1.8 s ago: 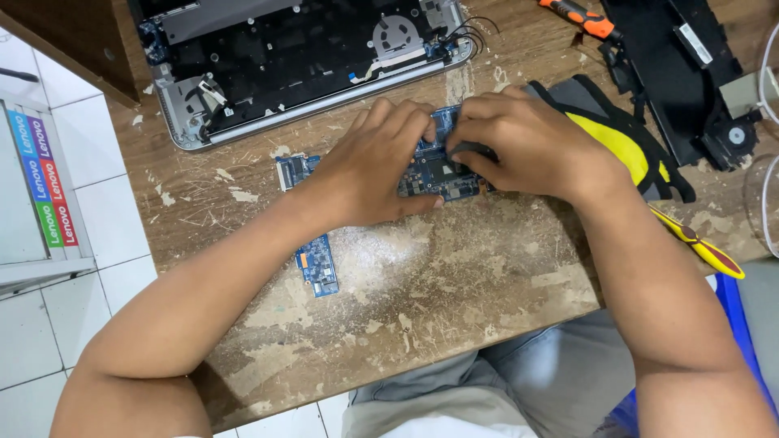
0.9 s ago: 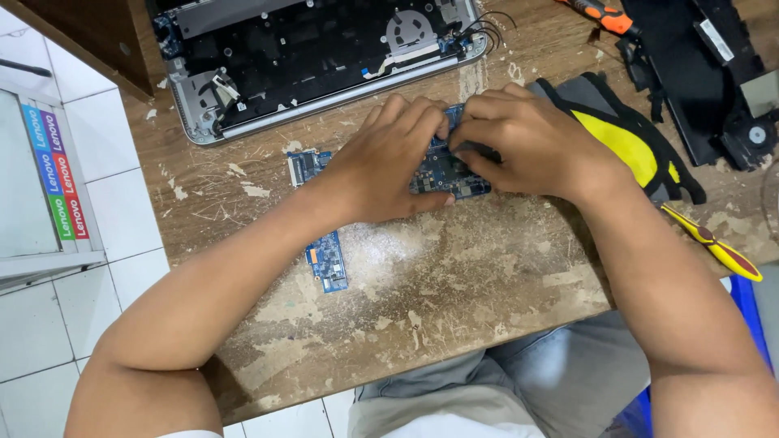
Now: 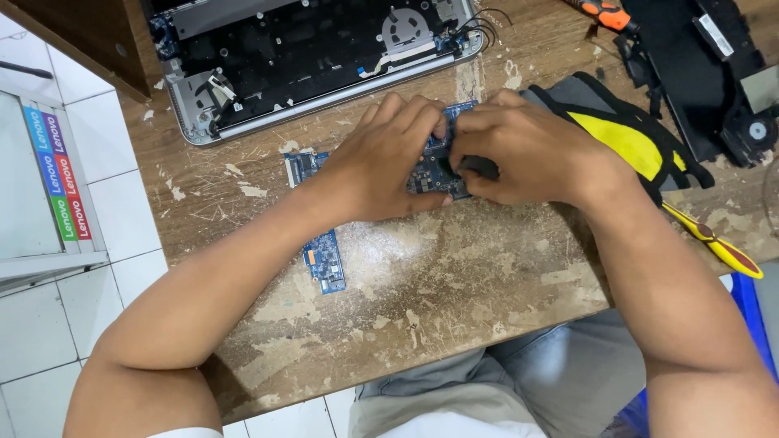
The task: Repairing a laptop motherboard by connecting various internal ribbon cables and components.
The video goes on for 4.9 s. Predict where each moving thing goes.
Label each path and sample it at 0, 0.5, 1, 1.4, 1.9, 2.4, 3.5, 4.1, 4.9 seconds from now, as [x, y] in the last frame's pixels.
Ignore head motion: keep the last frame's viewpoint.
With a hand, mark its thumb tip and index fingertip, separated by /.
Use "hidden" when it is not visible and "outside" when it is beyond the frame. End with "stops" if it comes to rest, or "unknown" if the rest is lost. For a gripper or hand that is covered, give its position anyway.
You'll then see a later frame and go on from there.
left hand: [449, 206]/[440, 144] [451, 208]/[438, 145] [451, 208]/[441, 145] [451, 209]/[438, 148] [450, 211]/[441, 145] [449, 213]/[440, 144] [450, 210]/[438, 141] [449, 212]/[442, 135] [449, 212]/[463, 134]
right hand: [464, 175]/[458, 168] [456, 159]/[453, 152] [463, 166]/[458, 161] [465, 171]/[461, 164] [468, 150]/[460, 146] [472, 172]/[468, 164] [449, 169]/[446, 168] [449, 157]/[452, 151] [455, 136]/[468, 133]

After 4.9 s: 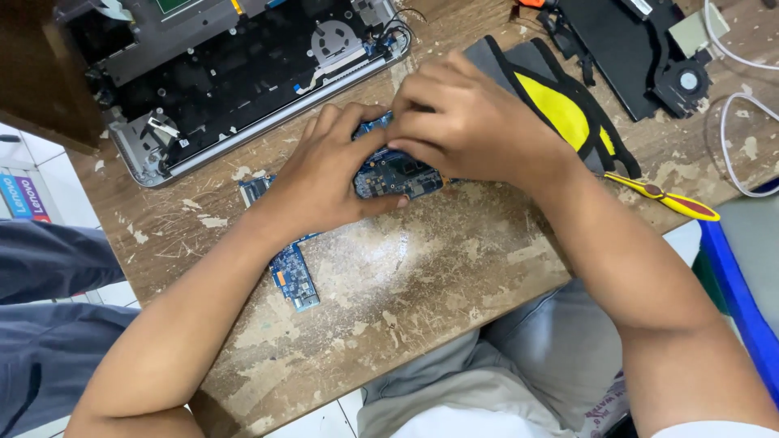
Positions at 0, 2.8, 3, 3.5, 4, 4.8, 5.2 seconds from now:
grey and yellow microfiber cloth: [548, 106] [503, 43] stops
yellow and red toothbrush: [657, 195] [657, 195] [647, 198] [497, 203] [448, 117] [427, 137] [420, 141]
left hand: [403, 210]/[403, 132] [402, 211]/[407, 143] [398, 213]/[404, 142] [402, 209]/[412, 127] [399, 209]/[404, 109] [392, 215]/[397, 100] [392, 213]/[395, 104]
right hand: [388, 137]/[399, 132] [695, 132]/[708, 109] [637, 206]/[651, 179] [498, 199]/[486, 191] [458, 125]/[446, 117] [420, 150]/[443, 142] [412, 152]/[435, 147]

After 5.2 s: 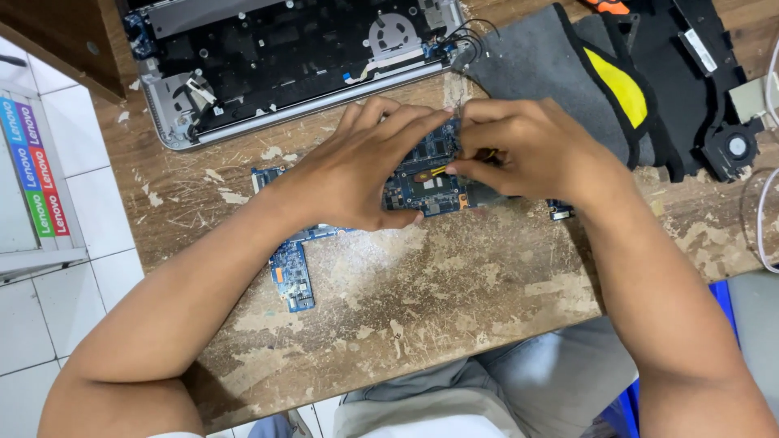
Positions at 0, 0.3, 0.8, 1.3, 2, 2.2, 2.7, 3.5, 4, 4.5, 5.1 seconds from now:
yellow and red toothbrush: [472, 162] [472, 164] [487, 166] [485, 160] [492, 159] [493, 158] [505, 131] [504, 153] [501, 148] [508, 147] [507, 127]
left hand: [418, 224]/[445, 115] [417, 223]/[445, 113] [419, 224]/[444, 114] [418, 224]/[445, 114] [419, 224]/[440, 120] [417, 224]/[442, 119] [411, 223]/[445, 122] [425, 227]/[439, 149] [428, 231]/[444, 148] [427, 229]/[447, 149] [415, 233]/[437, 128]
right hand: [451, 167]/[476, 166] [444, 172]/[470, 170] [465, 180]/[497, 178] [459, 172]/[493, 167] [466, 172]/[495, 170] [466, 171]/[497, 170] [473, 142]/[504, 134] [477, 171]/[526, 157] [464, 163]/[514, 149] [476, 165]/[523, 152] [481, 136]/[520, 129]

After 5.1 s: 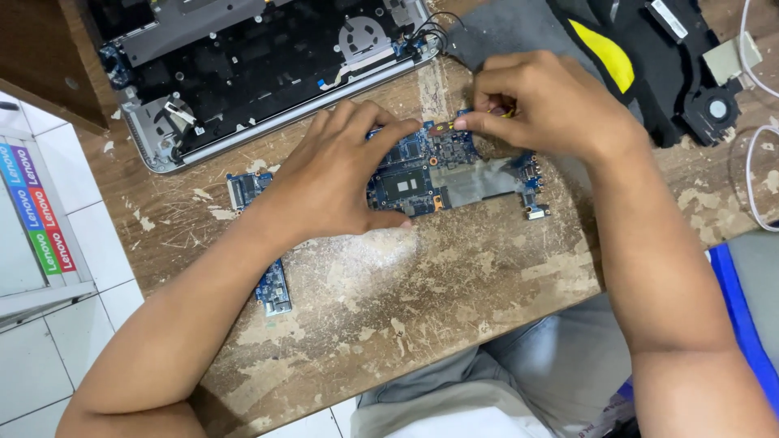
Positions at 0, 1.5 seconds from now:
blue laptop motherboard: [379, 192] [344, 191]
left hand: [406, 231]/[415, 125] [372, 227]/[370, 101]
right hand: [461, 128]/[498, 117] [419, 212]/[380, 117]

